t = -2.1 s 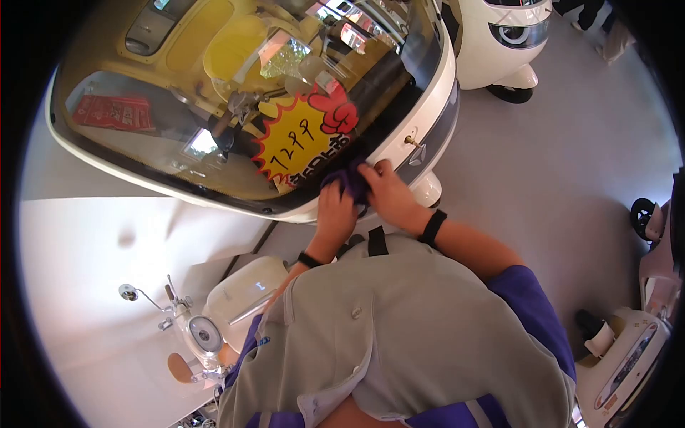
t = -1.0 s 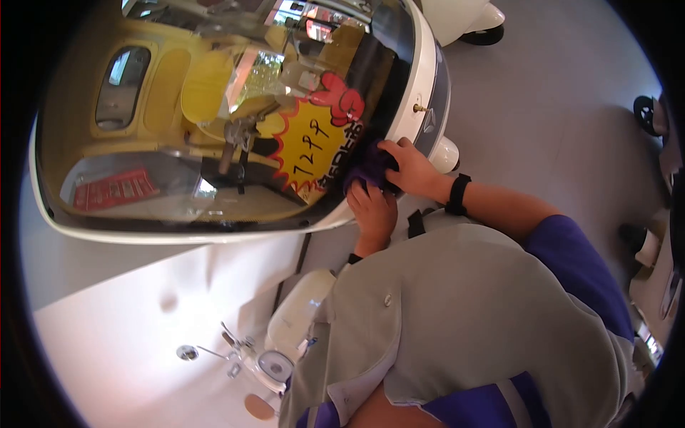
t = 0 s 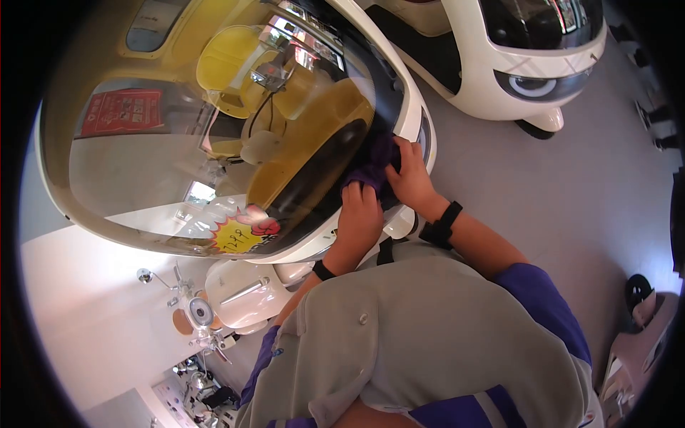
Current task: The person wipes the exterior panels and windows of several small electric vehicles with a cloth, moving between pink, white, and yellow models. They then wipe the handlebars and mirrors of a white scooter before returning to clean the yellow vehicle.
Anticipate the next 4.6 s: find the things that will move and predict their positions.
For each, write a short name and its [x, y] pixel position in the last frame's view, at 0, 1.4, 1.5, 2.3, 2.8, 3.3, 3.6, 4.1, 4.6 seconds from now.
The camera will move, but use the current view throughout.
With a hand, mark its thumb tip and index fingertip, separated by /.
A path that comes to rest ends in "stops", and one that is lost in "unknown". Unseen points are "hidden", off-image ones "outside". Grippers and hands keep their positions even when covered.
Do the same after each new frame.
purple cleaning cloth: [377, 166] [330, 5] outside hidden [327, 8] [357, 33] [391, 80] [385, 159] [395, 129]
left hand: [375, 201]/[373, 181] [409, 67]/[385, 40] [405, 56]/[384, 34] outside [396, 54]/[380, 42] [406, 73]/[398, 66] [411, 118]/[401, 114] [376, 191]/[369, 184] [401, 170]/[398, 141]
right hand: [388, 164]/[395, 136] outside outside unknown

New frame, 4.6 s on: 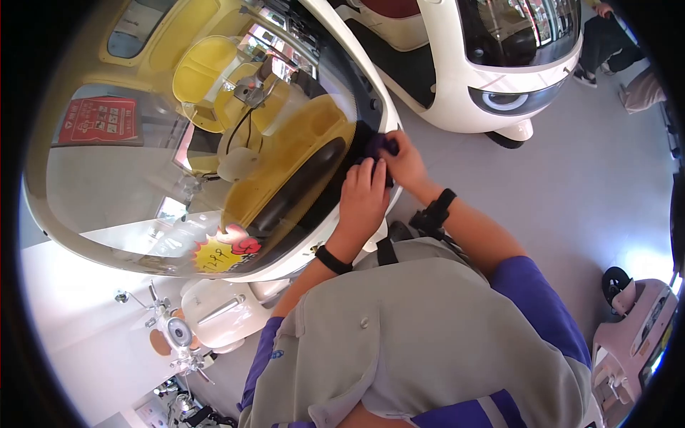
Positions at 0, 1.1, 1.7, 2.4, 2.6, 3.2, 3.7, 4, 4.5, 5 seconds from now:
purple cleaning cloth: [378, 150] [380, 148] [380, 154] [268, 281] [249, 288] [279, 273] [280, 272] [266, 279] [213, 285] [246, 286]
left hand: [383, 190]/[382, 162] [373, 182]/[373, 156] [373, 191]/[371, 165] [266, 292]/[260, 278] [246, 296]/[239, 284] [275, 284]/[271, 270] [276, 283]/[271, 269] [260, 288]/[258, 276] [214, 286]/[205, 279] [245, 294]/[238, 283]
right hand: [380, 151]/[387, 138] [387, 143]/[389, 122] [380, 147]/[385, 128] [268, 282]/[274, 270] [254, 292]/[257, 280] [286, 269]/[283, 259] [286, 266]/[278, 258] [273, 272]/[259, 267] [222, 288]/[211, 285] [257, 287]/[244, 280]

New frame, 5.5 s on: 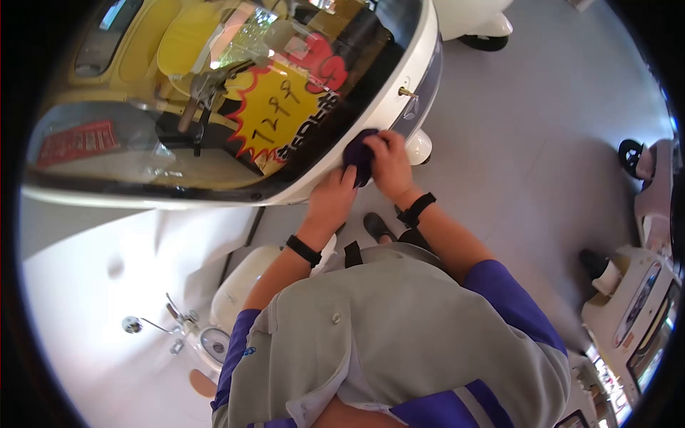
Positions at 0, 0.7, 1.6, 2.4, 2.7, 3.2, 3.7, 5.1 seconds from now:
purple cleaning cloth: [361, 156] [389, 142] [432, 87] [446, 64] [415, 117] [333, 197] [306, 215] [214, 288]
left hand: [353, 188]/[352, 163] [376, 168]/[375, 144] [437, 117]/[425, 120] [453, 90]/[451, 98] [410, 153]/[407, 161] [320, 203]/[325, 200] [300, 214]/[303, 206] [194, 300]/[198, 293]
right hand: [379, 156]/[370, 136] [390, 143]/[408, 114] [434, 93]/[440, 63] [443, 55]/[445, 31] [417, 115]/[434, 87] [342, 198]/[346, 189] [321, 220]/[310, 204] [214, 274]/[216, 268]

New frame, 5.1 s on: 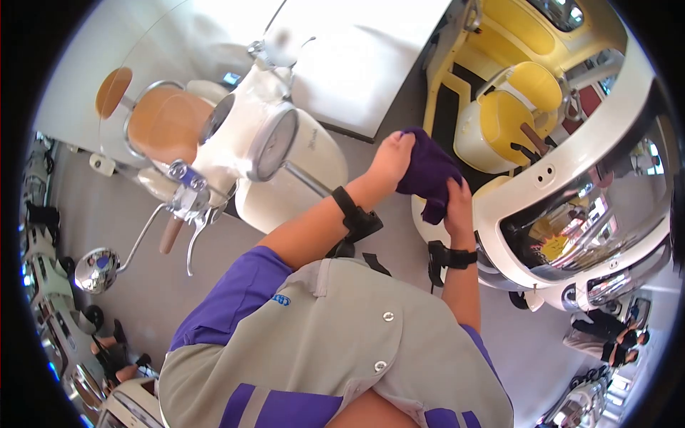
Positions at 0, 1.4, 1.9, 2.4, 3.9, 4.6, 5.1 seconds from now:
purple cleaning cloth: [428, 171] [188, 240] [181, 250] [163, 262] [145, 221] [141, 239] [145, 247]
left hand: [410, 134]/[417, 141] [177, 259]/[176, 248] [171, 234]/[163, 218] [151, 229]/[166, 220] [146, 211]/[151, 202] [130, 225]/[136, 220] [136, 230]/[145, 228]
right hand: [450, 177]/[445, 173] [204, 238]/[196, 222] [195, 259]/[192, 243] [164, 247]/[159, 230] [139, 227]/[147, 215] [160, 254]/[165, 240] [167, 265]/[169, 257]

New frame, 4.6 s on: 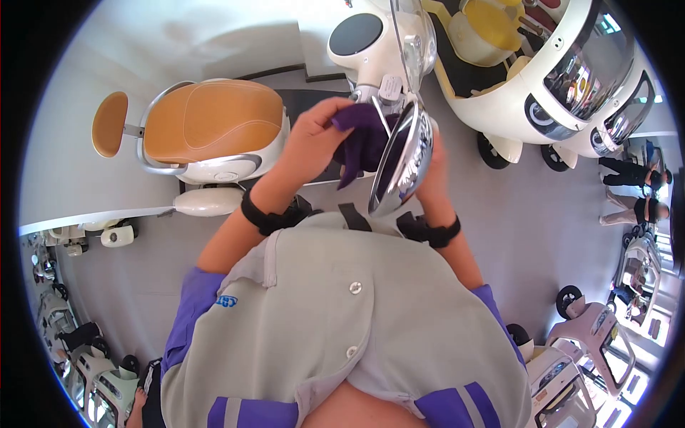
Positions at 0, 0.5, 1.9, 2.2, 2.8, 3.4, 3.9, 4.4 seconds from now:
purple cleaning cloth: [363, 139] [364, 152] [342, 73] [368, 42] [349, 33] [335, 28] [335, 44] [330, 82]
left hand: [351, 121]/[360, 109] [369, 119]/[381, 113] [395, 42]/[403, 37] [405, 12]/[407, 9] [373, 3]/outside [374, 0]/outside [330, 16]/[333, 26] [357, 38]/[354, 29]
right hand: [405, 140]/[409, 120] [413, 152]/[416, 139] [327, 76]/[347, 59] [351, 52]/[373, 45] [350, 46]/[354, 36] [334, 27]/[329, 19] [339, 51]/[335, 44] [336, 103]/[328, 91]

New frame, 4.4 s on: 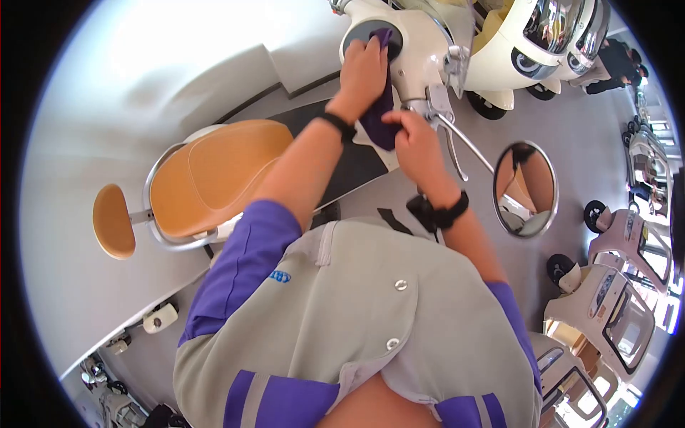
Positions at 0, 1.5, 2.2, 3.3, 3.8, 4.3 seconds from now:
purple cleaning cloth: [380, 107] [435, 217] [452, 172] [485, 182] [477, 148] [433, 144]
left hand: [385, 53]/[375, 43] [415, 202]/[420, 202] [455, 177]/[450, 162] [488, 206]/[485, 194] [479, 152]/[466, 143] [427, 153]/[418, 140]
right hand: [403, 131]/[391, 120] [458, 210]/[459, 197] [448, 159]/[449, 152] [485, 176]/[479, 168] [482, 142]/[476, 133] [443, 137]/[439, 123]

